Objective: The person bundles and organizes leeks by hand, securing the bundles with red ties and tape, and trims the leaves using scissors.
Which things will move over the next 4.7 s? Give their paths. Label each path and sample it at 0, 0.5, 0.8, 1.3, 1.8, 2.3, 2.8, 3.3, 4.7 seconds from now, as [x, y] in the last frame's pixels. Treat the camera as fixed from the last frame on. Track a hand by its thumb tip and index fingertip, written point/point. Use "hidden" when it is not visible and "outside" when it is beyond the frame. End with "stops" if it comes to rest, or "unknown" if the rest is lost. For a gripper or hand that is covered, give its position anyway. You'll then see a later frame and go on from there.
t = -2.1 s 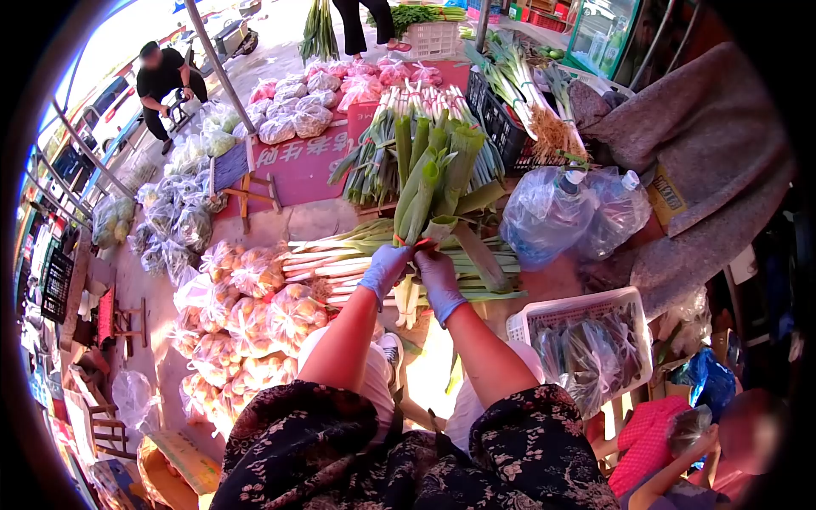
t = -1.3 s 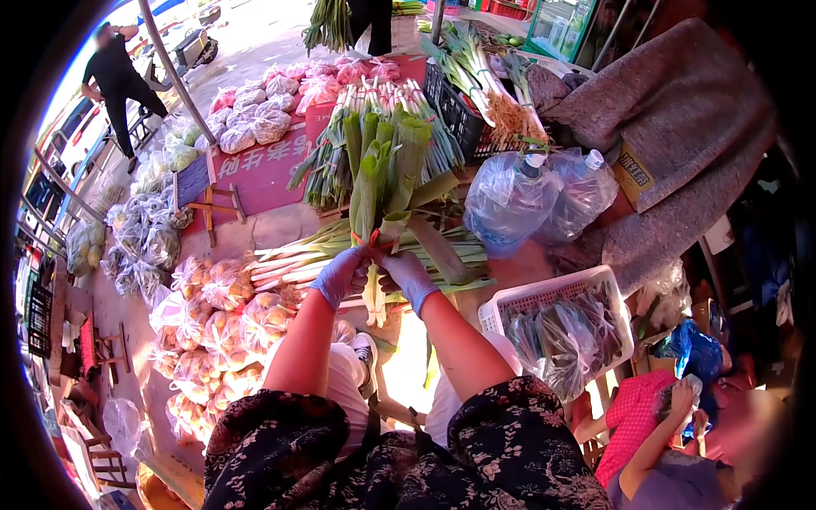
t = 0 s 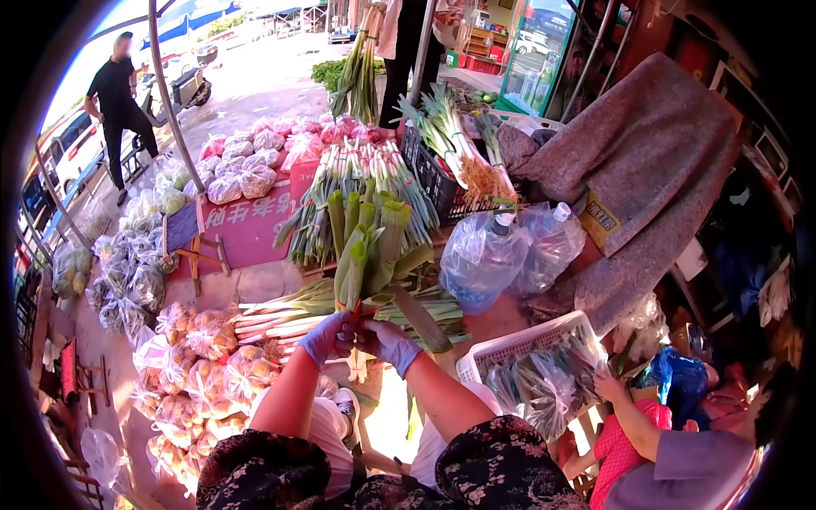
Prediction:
leek bundle with red bands: [363, 273] [347, 270] [324, 269] [352, 275] [361, 274] [361, 273] [356, 278] [356, 274] [354, 271]
red plastic tie: [353, 309] [340, 297] [330, 299] [336, 307] [348, 310] [352, 311] [348, 315] [351, 311] [342, 306]
left hand: [356, 319]/[341, 325] [328, 298]/[320, 308] [329, 301]/[318, 310] [352, 316]/[341, 325] [351, 319]/[347, 319] [358, 320]/[355, 324] [346, 321]/[340, 319] [349, 314]/[347, 314] [349, 316]/[354, 315]
right hand: [363, 321]/[352, 321] [378, 318]/[377, 328] [359, 324]/[357, 328] [355, 310]/[350, 319] [356, 314]/[362, 314] [356, 314]/[354, 316] stops

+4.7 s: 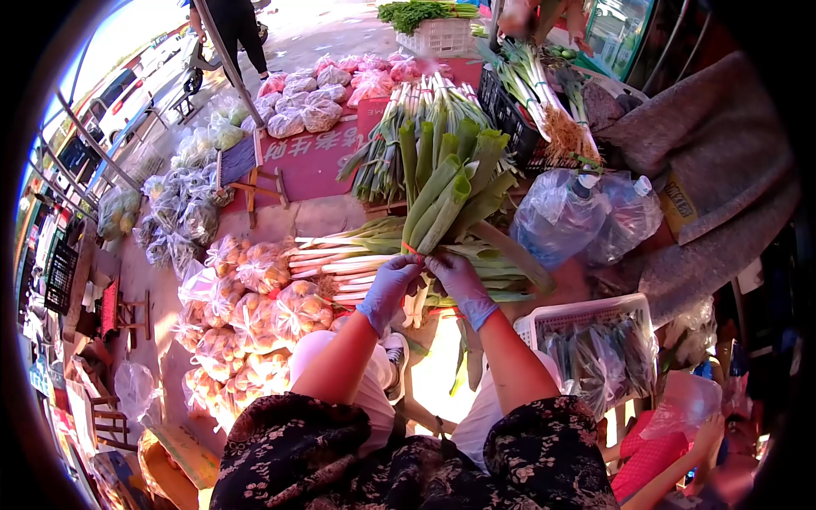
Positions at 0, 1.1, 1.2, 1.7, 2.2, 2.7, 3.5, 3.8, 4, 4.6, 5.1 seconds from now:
leek bundle with red bands: [431, 214] [431, 222] [428, 222] [433, 225] [434, 223] [430, 218] [447, 219] [431, 228] [419, 243] [466, 235] [473, 227]
red plastic tie: [413, 251] [414, 260] [412, 260] [416, 260] [419, 260] [414, 258] [429, 259] [414, 273] [421, 270] [439, 262] [443, 268]
left hand: [421, 263]/[426, 263] [424, 269]/[423, 278] [419, 272]/[415, 279] [420, 276]/[419, 283] [422, 272]/[420, 283] [416, 271]/[409, 282] [418, 265]/[416, 271] [405, 290]/[401, 294] [410, 315]/[407, 312] [437, 283]/[454, 297] [422, 252]/[445, 243]
right hand: [427, 258]/[425, 266] [426, 267]/[424, 270] [424, 268]/[423, 270] [427, 274]/[420, 277] [427, 274]/[420, 276] [422, 274]/[417, 276] [442, 264]/[449, 258] [435, 271]/[440, 259] [432, 277]/[431, 263] [469, 242]/[474, 232] [468, 231]/[473, 227]

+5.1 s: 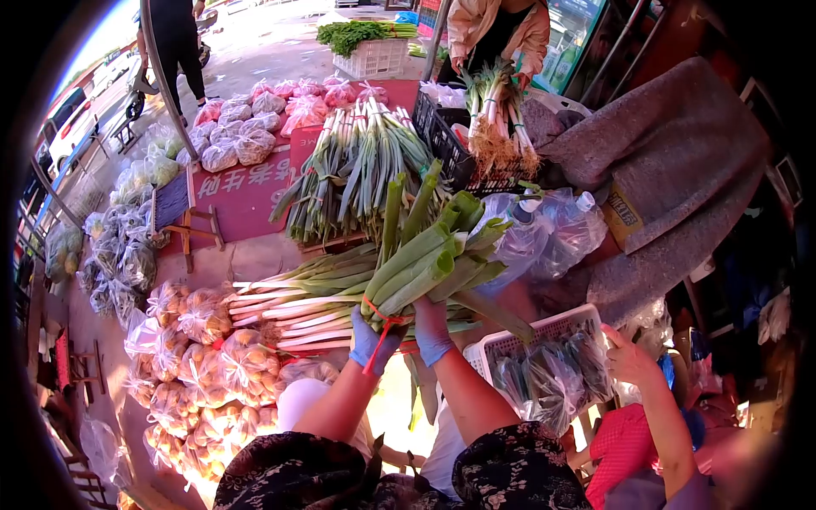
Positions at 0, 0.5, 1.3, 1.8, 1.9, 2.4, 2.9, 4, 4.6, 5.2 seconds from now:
leek bundle with red bands: [414, 274] [392, 289] [265, 285] [269, 286] [277, 287] [290, 295] [311, 257] [319, 277] [314, 265] [309, 279]
red plastic tie: [386, 320] [433, 305] [366, 299] [369, 327] [374, 337] [375, 368] [364, 359] [366, 353] [366, 352] [351, 347]
left hand: [362, 303]/[386, 291] [336, 303]/[353, 281] [223, 274]/[233, 265] [249, 270]/[256, 262] [254, 271]/[259, 262] [266, 274]/[279, 265] [331, 294]/[325, 258] [329, 269]/[324, 260] [327, 268]/[323, 259] [299, 265]/[305, 257]
right hand: [409, 284]/[414, 275] [482, 285]/[457, 265] [372, 344]/[363, 343] [357, 354]/[379, 292] [359, 359]/[380, 297] [370, 385]/[374, 332] [360, 360]/[367, 332] [355, 359]/[367, 332] [358, 359]/[370, 328] [363, 380]/[381, 317]

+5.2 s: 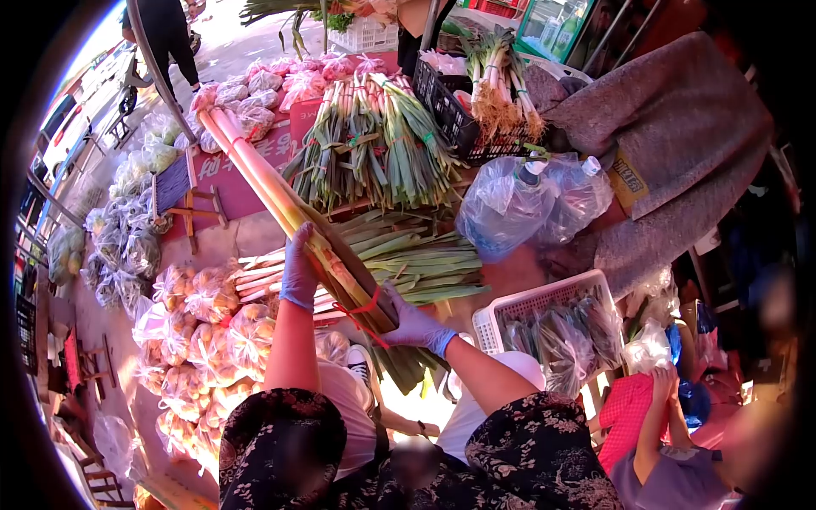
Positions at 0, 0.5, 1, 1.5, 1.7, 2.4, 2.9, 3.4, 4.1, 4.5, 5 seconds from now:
leek bundle with red bands: [316, 242] [349, 206] [391, 169] [386, 143] stops
leek bundle with green band: hidden hidden hidden hidden hidden hidden [366, 238] [370, 243] [297, 208] [364, 235] [374, 221]
red plastic tie: [361, 310] [371, 256] [393, 196] [384, 146] [383, 148] [383, 148] [383, 148] [383, 148] hidden hidden hidden
left hand: [306, 227]/[312, 220] [333, 185]/[346, 182] [396, 157]/[395, 158] [367, 152]/[366, 157] [341, 121]/[349, 124] [342, 157]/[310, 128] [351, 220]/[325, 222] [360, 220]/[353, 226] [274, 262]/[287, 247] [318, 202]/[339, 199] [365, 202]/[375, 202]
right hand: [375, 343]/[391, 278] [395, 293]/[394, 268] [400, 221]/[405, 215] [402, 172]/[407, 168] [413, 128]/[409, 130] [423, 132]/[415, 143] [380, 220]/[400, 220] [363, 224]/[372, 217] [319, 247]/[337, 201] [345, 205]/[339, 189] [359, 192]/[360, 190]

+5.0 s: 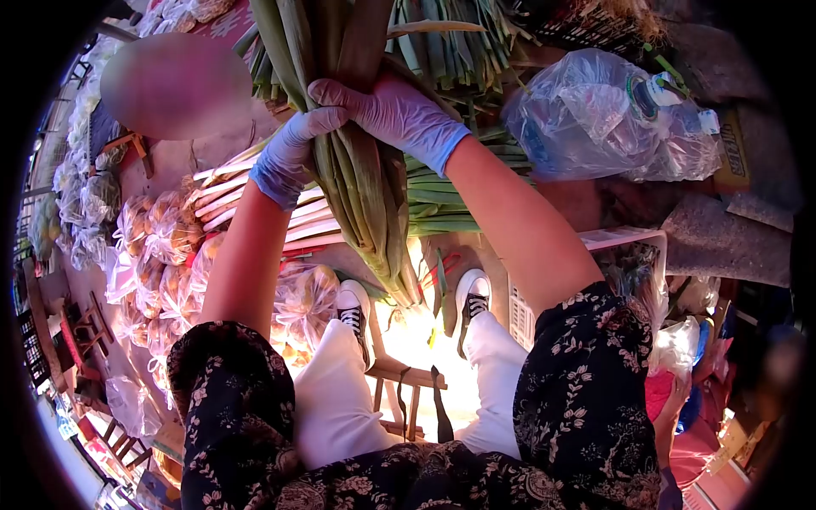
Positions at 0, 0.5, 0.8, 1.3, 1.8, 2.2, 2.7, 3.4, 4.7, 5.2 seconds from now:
leek bundle with green band: [357, 159] [387, 229] [394, 218] [407, 225] [374, 244] [375, 241] [374, 240] [380, 236] [380, 245] [381, 245]
red plastic tie: [437, 270] [437, 270] [437, 270] [437, 270] [430, 273] [439, 185] [429, 204] [343, 191] [367, 211] [388, 210]
left hand: [334, 112]/[365, 100] [382, 209]/[402, 199] [386, 182]/[404, 169] [422, 188]/[425, 181] [377, 204]/[382, 196] [380, 209]/[385, 198] [378, 211]/[386, 197] [389, 211]/[394, 200] [369, 225]/[366, 223] [392, 218]/[399, 203]
right hand: [312, 96]/[331, 77] [384, 176]/[385, 165] [383, 181]/[409, 129] [399, 147]/[409, 131] [460, 255]/[461, 251] [452, 179]/[449, 178] [454, 191]/[453, 190] [398, 228]/[401, 227] [392, 212]/[397, 215] [390, 219]/[399, 218]

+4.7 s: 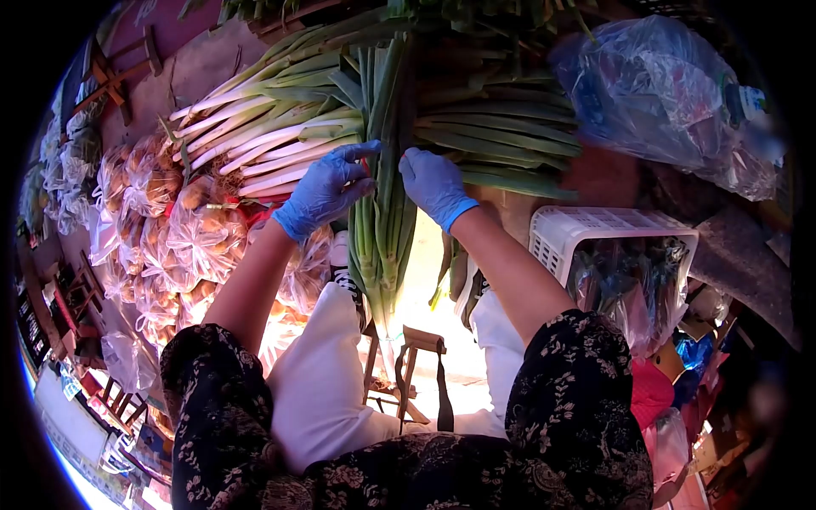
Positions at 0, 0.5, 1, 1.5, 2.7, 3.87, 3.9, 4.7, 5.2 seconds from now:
leek bundle with green band: [385, 204] [386, 204] [395, 193] [392, 195] [396, 189] stops
red plastic tie: [370, 161] [398, 162] [392, 157] [389, 156] [396, 156] [405, 144] [406, 143] [410, 146] [399, 147]
left hand: [372, 180]/[368, 176] [403, 168]/[414, 149] [401, 166]/[398, 159] [396, 167]/[390, 161] [393, 152]/[387, 140] [370, 128]/[380, 141] [371, 126]/[379, 141] [385, 132]/[394, 149] [366, 122]/[367, 142]
right hand: [403, 160]/[410, 163] [401, 171]/[413, 170] [421, 158]/[419, 146] [401, 177]/[403, 168] [402, 142]/[401, 151] [428, 120]/[429, 118] [433, 119]/[433, 114] [420, 146]/[424, 140] [409, 153]/[418, 153]

